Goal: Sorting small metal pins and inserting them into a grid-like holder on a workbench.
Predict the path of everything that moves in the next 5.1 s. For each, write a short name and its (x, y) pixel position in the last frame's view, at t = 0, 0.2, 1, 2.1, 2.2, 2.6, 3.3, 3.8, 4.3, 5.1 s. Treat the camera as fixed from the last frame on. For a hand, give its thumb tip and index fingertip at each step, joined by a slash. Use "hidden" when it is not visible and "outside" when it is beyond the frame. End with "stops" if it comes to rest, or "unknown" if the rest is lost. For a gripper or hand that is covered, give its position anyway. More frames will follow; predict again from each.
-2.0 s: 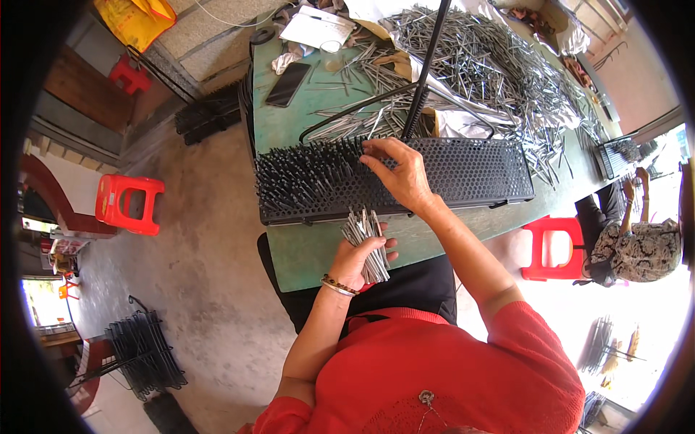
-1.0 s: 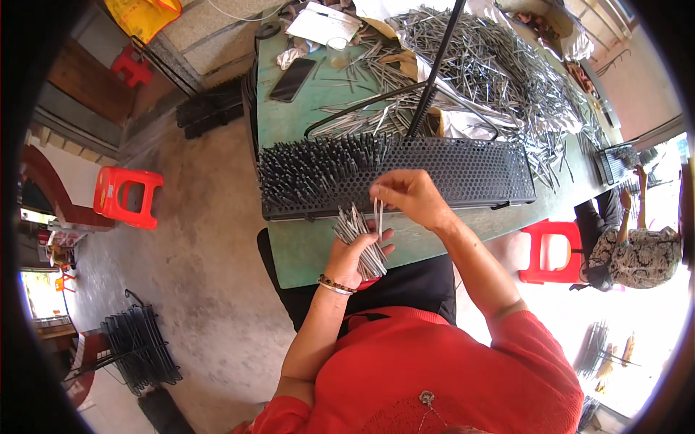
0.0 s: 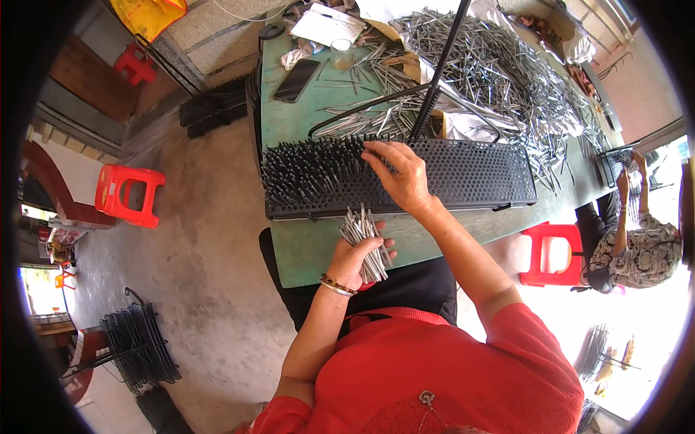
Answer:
few metal pins: hidden hidden (366, 213) (359, 161) (359, 161) (362, 163) (362, 163) (362, 163) (365, 160) hidden
left hand: (379, 240)/(379, 225) (378, 241)/(381, 226) (366, 232)/(368, 214) (369, 237)/(372, 231) stops
right hand: (369, 157)/(369, 146) (365, 164)/(365, 152) (364, 196)/(366, 197) (361, 159)/(363, 148) (361, 157)/(363, 146) (364, 153)/(367, 144) (365, 153)/(369, 143) (364, 151)/(370, 141) (366, 152)/(372, 145) (359, 173)/(360, 160)

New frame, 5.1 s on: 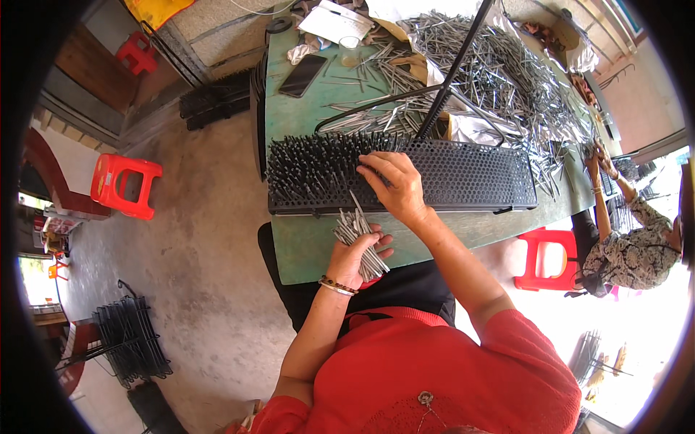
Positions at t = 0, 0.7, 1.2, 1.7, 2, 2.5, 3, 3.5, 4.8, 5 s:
bundle of metal pins: (361, 243) (361, 242) (359, 245) (325, 231) (324, 228) (338, 244) (349, 251) stops
few metal pins: hidden hidden hidden hidden hidden (349, 226) (370, 179) (364, 165) stops
left hand: (375, 236)/(377, 229) (378, 238)/(379, 232) (377, 240)/(379, 232) (338, 228)/(334, 224) (335, 229)/(333, 229) (351, 237)/(354, 229) (357, 240)/(361, 235) (361, 242)/(363, 235) (364, 246)/(365, 234) (365, 246)/(365, 234)
right hand: (366, 170)/(368, 157) (373, 167)/(372, 154) (362, 202)/(363, 197) (361, 161)/(361, 142) (353, 170)/(349, 153) (348, 224)/(354, 222) (375, 163)/(376, 158) (363, 159)/(366, 151) (368, 159)/(371, 146) (369, 160)/(372, 148)

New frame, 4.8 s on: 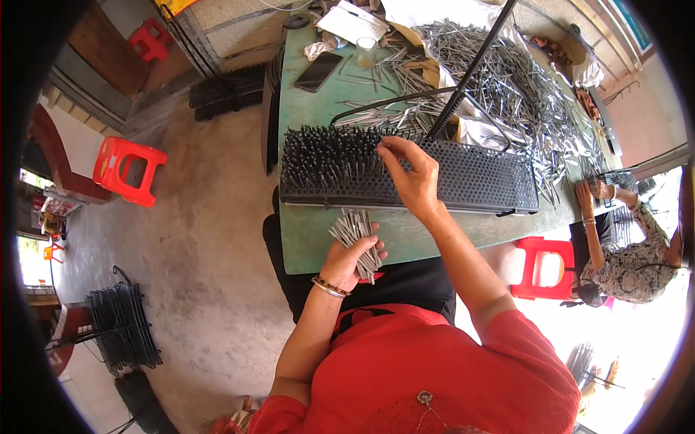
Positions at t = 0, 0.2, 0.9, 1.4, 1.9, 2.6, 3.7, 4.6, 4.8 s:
few metal pins: hidden hidden hidden hidden (369, 211) (367, 157) (365, 163) hidden hidden
few metal pins: hidden hidden hidden hidden hidden hidden hidden (372, 230) (372, 212)
left hand: (372, 239)/(374, 228) (373, 239)/(373, 227) (374, 239)/(373, 227) (369, 235)/(368, 220) (360, 231)/(361, 220) (361, 232)/(360, 225) (361, 232)/(362, 225) (368, 235)/(372, 224) (360, 232)/(365, 225)
right hand: (383, 153)/(387, 141) (383, 154)/(388, 142) (374, 162)/(372, 150) (365, 203)/(369, 197) (367, 194)/(368, 191) (366, 159)/(368, 148) (366, 169)/(368, 158) (365, 215)/(365, 214) (373, 188)/(371, 186)

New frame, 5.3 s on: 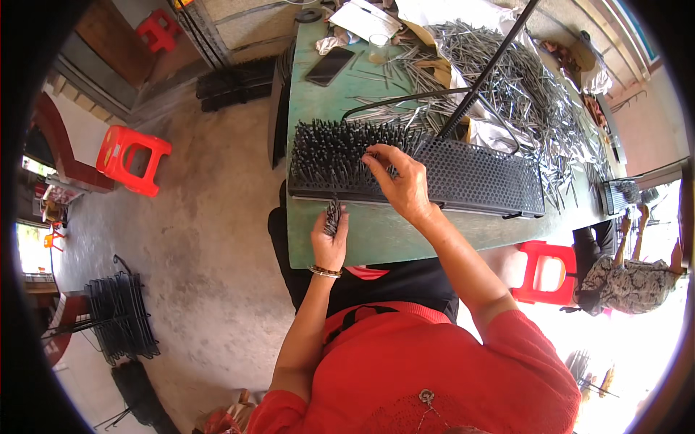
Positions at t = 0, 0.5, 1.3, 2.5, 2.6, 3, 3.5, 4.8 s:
bundle of metal pins: (332, 218) (331, 224) (361, 235) (356, 233) (354, 233) (351, 233) (345, 234) (348, 239)
few metal pins: hidden hidden (387, 213) (373, 170) hidden hidden hidden hidden
few metal pins: hidden hidden hidden hidden hidden (370, 221) (358, 166) hidden
left hand: (344, 214)/(341, 211) (344, 219)/(346, 213) (375, 226)/(380, 222) (371, 233)/(370, 220) (370, 232)/(369, 219) (366, 231)/(367, 219) (357, 229)/(358, 221) (362, 237)/(364, 226)
right hand: (368, 161)/(373, 149) (364, 169)/(363, 155) (391, 186)/(388, 183) (380, 177)/(379, 166) (379, 187)/(381, 176) (367, 206)/(367, 205) (363, 159)/(368, 146) (363, 184)/(356, 169)

